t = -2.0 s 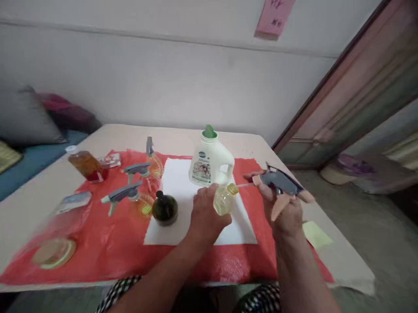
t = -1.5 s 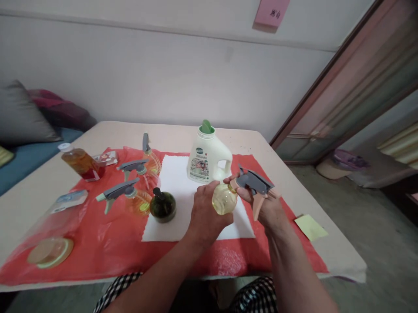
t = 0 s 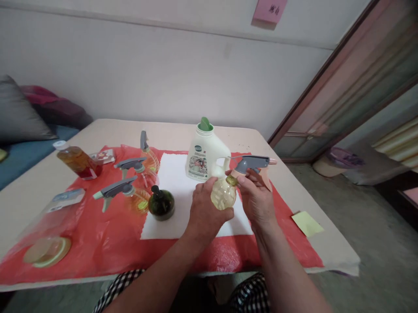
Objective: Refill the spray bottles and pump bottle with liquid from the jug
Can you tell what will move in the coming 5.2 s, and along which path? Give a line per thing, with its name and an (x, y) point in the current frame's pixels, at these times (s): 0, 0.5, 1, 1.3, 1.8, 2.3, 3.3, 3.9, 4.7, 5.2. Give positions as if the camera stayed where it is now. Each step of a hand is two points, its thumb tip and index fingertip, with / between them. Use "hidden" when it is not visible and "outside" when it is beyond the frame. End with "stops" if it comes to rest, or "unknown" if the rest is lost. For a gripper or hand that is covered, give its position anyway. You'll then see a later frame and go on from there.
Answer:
clear yellow spray bottle: (223, 194) (225, 195) (222, 192) (220, 192) (221, 193) (230, 199) (240, 189) (247, 187) (242, 158) (234, 158)
gray spray head with peach trigger: (253, 163) (247, 161) (243, 166) (244, 169) (250, 172) (270, 168) (278, 163) (287, 164) (258, 142) (245, 144)
left hand: (227, 210)/(216, 179) (226, 209)/(218, 179) (224, 207)/(215, 178) (223, 207)/(214, 177) (223, 200)/(214, 175) (212, 184)/(233, 199) (246, 213)/(221, 181) (246, 207)/(222, 179) (239, 209)/(231, 200) (234, 208)/(235, 203)
right hand: (237, 175)/(239, 169) (239, 172)/(232, 167) (238, 176)/(229, 170) (236, 179)/(229, 171) (232, 177)/(228, 175) (253, 174)/(248, 172) (274, 166)/(261, 165) (278, 164)/(266, 168) (248, 145)/(248, 147) (247, 156)/(247, 156)

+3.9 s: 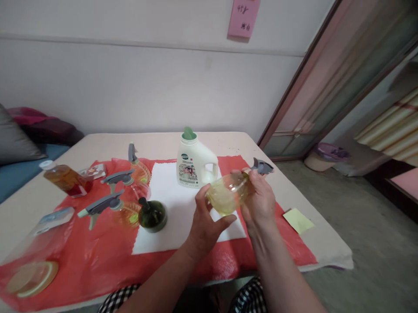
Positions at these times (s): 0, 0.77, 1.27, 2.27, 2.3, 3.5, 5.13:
clear yellow spray bottle: (229, 192) (231, 164) (224, 164) stops
gray spray head with peach trigger: (262, 167) (243, 146) (232, 149) stops
dark green pump bottle: (153, 216) (153, 216) (153, 216) (181, 198) (177, 194) (174, 201) (166, 209)
black pump head: (143, 203) (143, 203) (143, 203) (197, 175) (201, 174) (222, 195) hidden
white detergent jug with green spout: (195, 163) (195, 163) (195, 163) (195, 163) (195, 163) (195, 163) (249, 195)
left hand: (230, 211)/(207, 186) (226, 214)/(220, 205) (221, 214)/(223, 208) (197, 216)/(194, 194) (195, 210)/(188, 187) (178, 210)/(169, 189) (188, 188)/(194, 190)
right hand: (254, 168)/(246, 172) (233, 149)/(234, 151) (234, 160)/(235, 160) (188, 181)/(192, 177) (192, 179)/(196, 176) (218, 185)/(218, 185) unknown

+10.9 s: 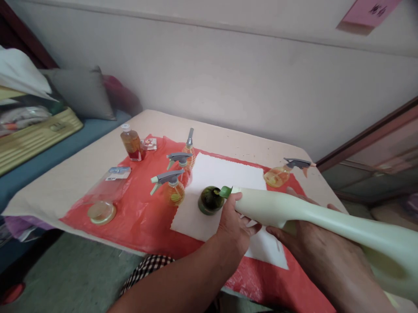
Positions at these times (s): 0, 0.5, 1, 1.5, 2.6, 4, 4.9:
left hand: (238, 194)/(245, 195) (238, 195)/(245, 195) (239, 194)/(246, 196) (239, 194)/(245, 195) (239, 195)/(246, 195) (239, 195)/(246, 196) (242, 187)/(245, 188)
right hand: (272, 221)/(287, 202) (272, 221)/(286, 201) (273, 222)/(285, 199) (272, 221)/(285, 200) (273, 221)/(285, 198) (275, 222)/(285, 201) (276, 215)/(288, 193)

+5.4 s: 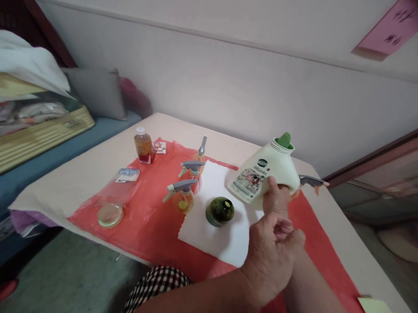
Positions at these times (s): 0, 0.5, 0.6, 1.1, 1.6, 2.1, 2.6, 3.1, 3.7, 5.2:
dark green pump bottle: (219, 211) (219, 211) (219, 211) (224, 211) (241, 213) (257, 215) (267, 221) (269, 221) (271, 223) (315, 225)
black pump head: hidden hidden hidden (280, 220) (350, 211) (289, 209) (295, 210) (301, 209) (308, 217) (362, 220)
white detergent jug with green spout: (266, 173) (253, 175) stops
left hand: (299, 233)/(299, 230) (295, 233)/(298, 234) (287, 226)/(293, 228) (225, 223)/(223, 188) (242, 228)/(241, 205) (264, 234)/(258, 207) (272, 236)/(265, 211) (273, 238)/(268, 211) (277, 239)/(272, 214) (278, 238)/(265, 210)
right hand: (269, 176)/(268, 175) (265, 201)/(263, 193) (263, 203)/(269, 189) (275, 223)/(279, 225) (326, 207)/(318, 201) (271, 216)/(268, 204) (280, 213)/(279, 204) (281, 218)/(279, 199) (285, 221)/(280, 205) (334, 208)/(334, 216)

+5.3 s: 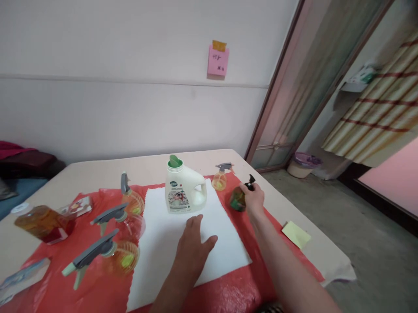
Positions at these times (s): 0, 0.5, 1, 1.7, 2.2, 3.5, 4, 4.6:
dark green pump bottle: (238, 199) (235, 186) (236, 187) (236, 187) (236, 187) (236, 187) (236, 187) hidden
black pump head: (250, 182) (243, 173) (239, 175) stops
white detergent jug with green spout: (184, 187) (184, 187) (184, 187) (184, 187) (184, 187) (184, 187) (182, 182) (236, 202)
clear yellow-green spray bottle: (123, 258) (123, 258) (123, 258) (174, 238) (213, 223) (170, 236) (159, 243) (159, 243)
gray spray head with mint trigger: (93, 252) (93, 252) (93, 252) (169, 219) (221, 197) hidden hidden hidden
left hand: (211, 235)/(201, 215) (212, 237)/(209, 223) (228, 244)/(229, 243) (219, 246)/(221, 238) (222, 238)/(203, 209) (178, 232)/(158, 210) (197, 234)/(196, 216) (196, 217)/(194, 209)
right hand: (240, 181)/(243, 185) (239, 177)/(245, 176) (148, 264)/(150, 243) unknown

